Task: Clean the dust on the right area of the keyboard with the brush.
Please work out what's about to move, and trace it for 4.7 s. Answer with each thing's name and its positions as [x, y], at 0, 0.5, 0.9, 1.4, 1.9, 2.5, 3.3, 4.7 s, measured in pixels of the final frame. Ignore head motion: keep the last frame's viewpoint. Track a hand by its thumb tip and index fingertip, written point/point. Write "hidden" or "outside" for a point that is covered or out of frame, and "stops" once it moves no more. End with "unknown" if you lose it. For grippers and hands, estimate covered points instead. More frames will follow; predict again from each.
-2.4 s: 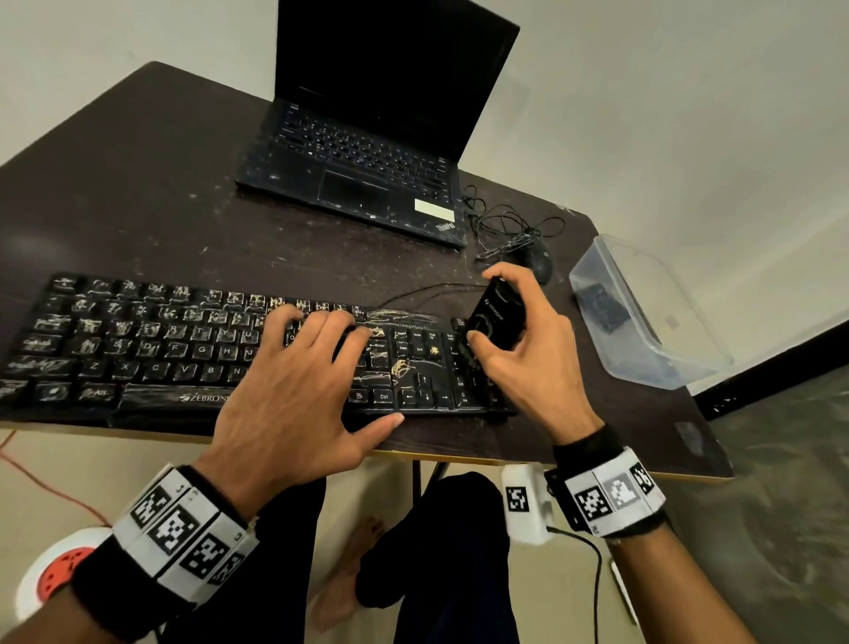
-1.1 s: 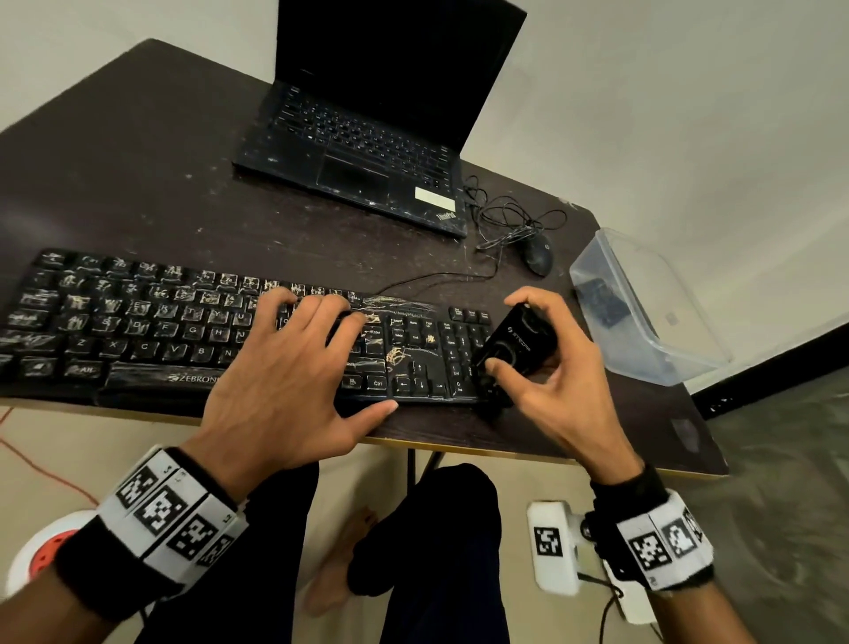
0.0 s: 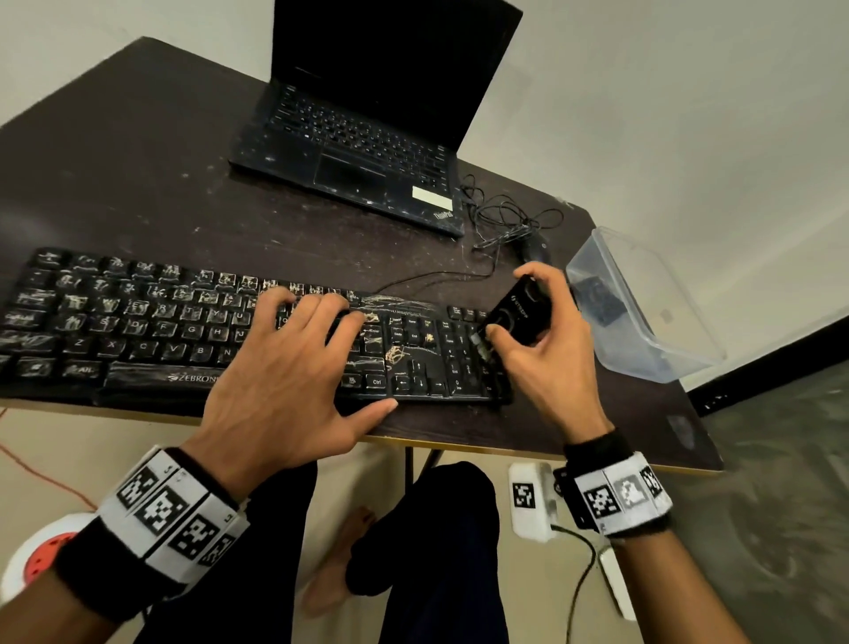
black cleaning brush: [516, 316] [519, 316] [512, 296] [491, 288] [475, 274] [453, 272] [480, 282] [528, 335]
right hand: [488, 334]/[508, 277] [493, 335]/[511, 278] [490, 316]/[507, 259] [467, 309]/[484, 252] [457, 295]/[464, 239] [435, 297]/[437, 239] [463, 308]/[470, 255] [505, 356]/[524, 306]

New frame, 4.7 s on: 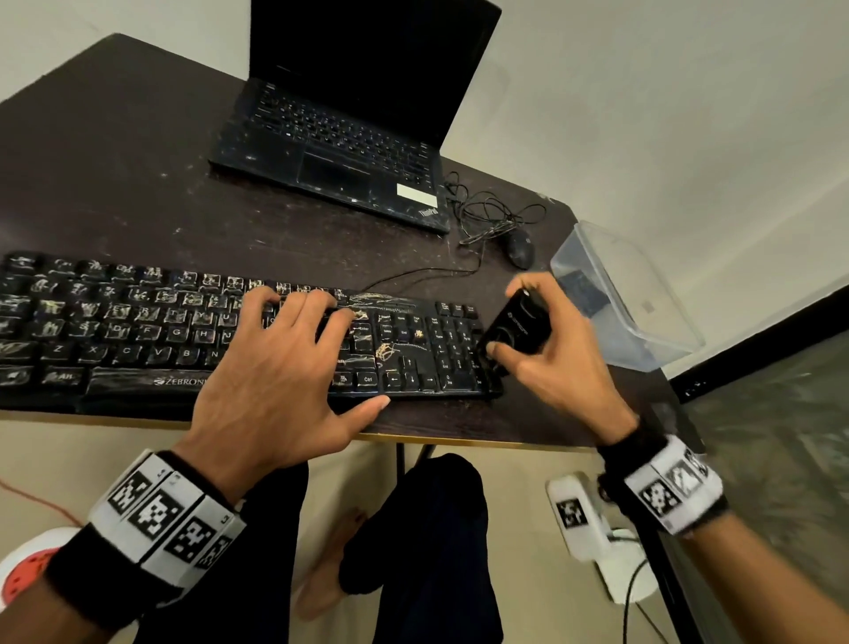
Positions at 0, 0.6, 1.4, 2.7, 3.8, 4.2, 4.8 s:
black cleaning brush: [516, 328] [519, 330] [489, 314] [466, 274] [473, 323] [453, 269] [468, 313]
right hand: [494, 349]/[512, 299] [497, 350]/[516, 301] [468, 337]/[481, 287] [449, 298]/[460, 244] [454, 344]/[468, 289] [438, 295]/[447, 239] [449, 337]/[463, 282]

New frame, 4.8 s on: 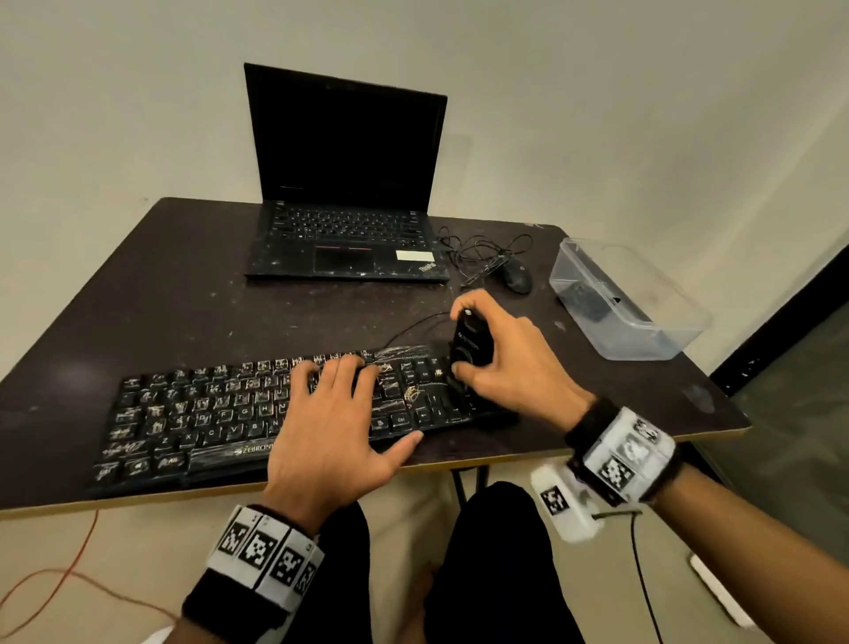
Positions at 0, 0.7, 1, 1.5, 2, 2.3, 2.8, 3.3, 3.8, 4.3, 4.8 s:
black cleaning brush: [471, 344] [466, 385] [475, 358] [474, 365] [476, 381] [465, 401] [461, 381] [460, 364] [464, 366] [453, 361] [434, 363]
right hand: [461, 368]/[459, 320] [455, 401]/[457, 352] [457, 384]/[459, 337] [459, 392]/[460, 344] [455, 399]/[466, 352] [454, 407]/[459, 359] [449, 395]/[452, 347] [446, 383]/[446, 337] [447, 391]/[449, 341] [440, 382]/[440, 334] [424, 387]/[421, 337]

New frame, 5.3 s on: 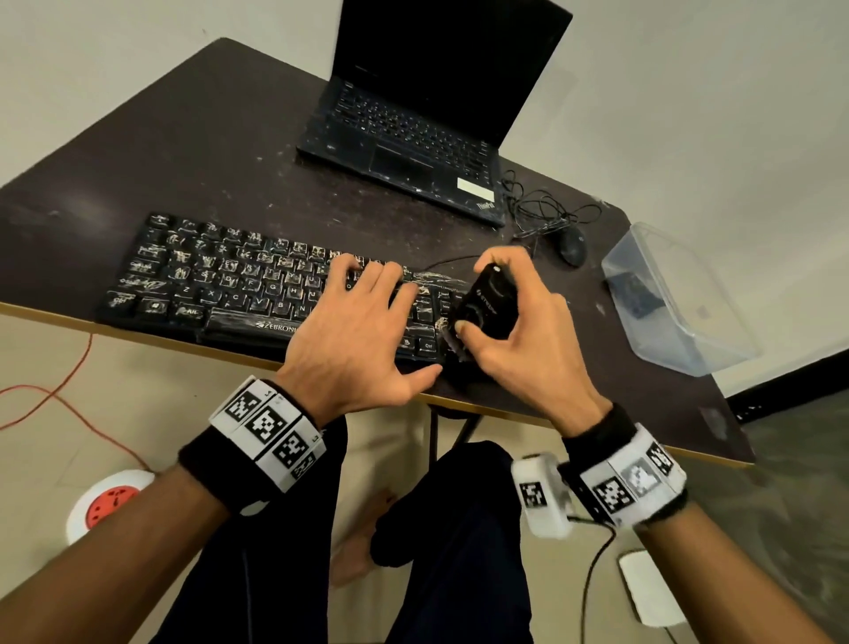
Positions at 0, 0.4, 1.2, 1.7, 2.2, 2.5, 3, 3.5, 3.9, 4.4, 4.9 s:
black cleaning brush: [484, 307] [474, 345] [507, 349] [490, 330] [472, 306] [475, 289] [467, 296] [469, 284] [467, 289] [469, 266] [464, 263]
right hand: [462, 328]/[479, 274] [457, 351]/[482, 301] [483, 353]/[517, 309] [473, 338]/[495, 289] [456, 320]/[470, 266] [455, 308]/[470, 255] [447, 318]/[456, 263] [453, 301]/[464, 249] [454, 310]/[458, 257] [454, 280]/[463, 230] [446, 277]/[459, 227]

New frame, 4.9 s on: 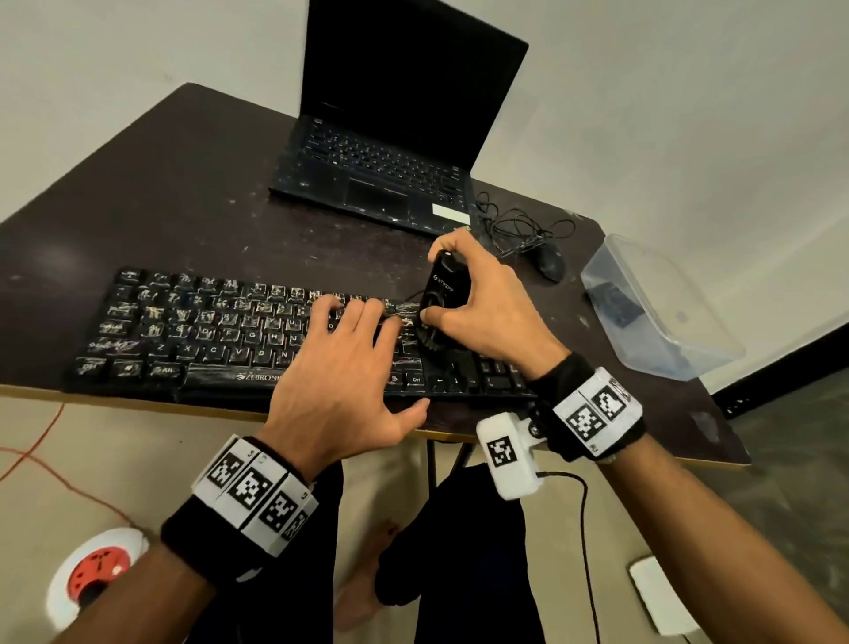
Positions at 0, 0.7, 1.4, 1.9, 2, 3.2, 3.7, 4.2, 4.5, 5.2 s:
black cleaning brush: [444, 292] [446, 293] [462, 297] [471, 306] [486, 299] [480, 323] [480, 345] [483, 295] [471, 297] [477, 278]
right hand: [428, 307]/[436, 257] [431, 309]/[440, 259] [449, 311]/[459, 261] [460, 319]/[469, 270] [468, 315]/[480, 268] [462, 340]/[473, 290] [467, 367]/[469, 316] [466, 313]/[477, 265] [458, 313]/[462, 264] [462, 298]/[469, 250]

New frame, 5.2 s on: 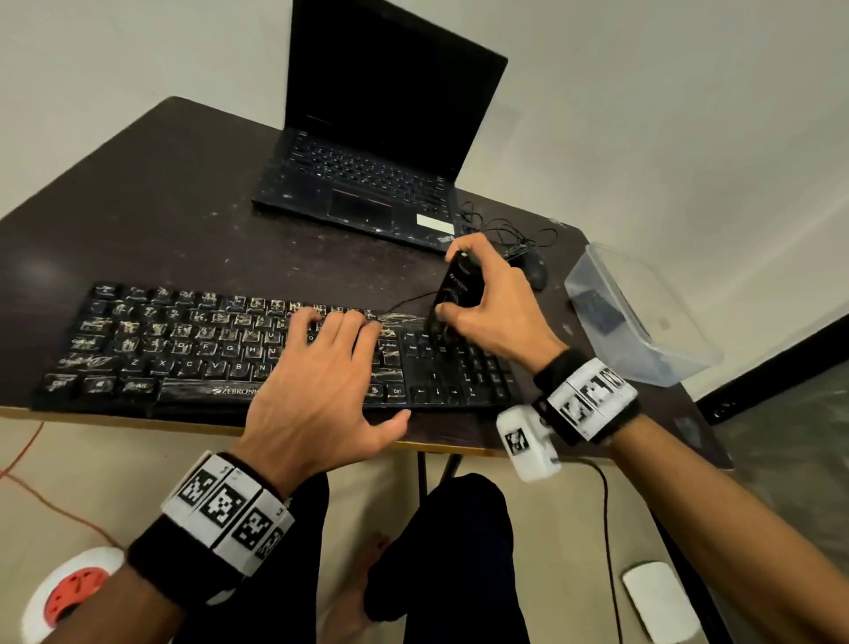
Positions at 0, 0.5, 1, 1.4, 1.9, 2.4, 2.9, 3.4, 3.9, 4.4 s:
black cleaning brush: [459, 289] [452, 291] [445, 297] [451, 289] [443, 281] [437, 282] [427, 279] [415, 279] [415, 281] [438, 302]
right hand: [445, 309]/[450, 261] [441, 308]/[444, 261] [434, 313]/[436, 266] [435, 308]/[438, 261] [429, 305]/[429, 255] [422, 303]/[425, 256] [412, 303]/[416, 255] [402, 302]/[404, 253] [404, 303]/[404, 253] [424, 321]/[426, 270]

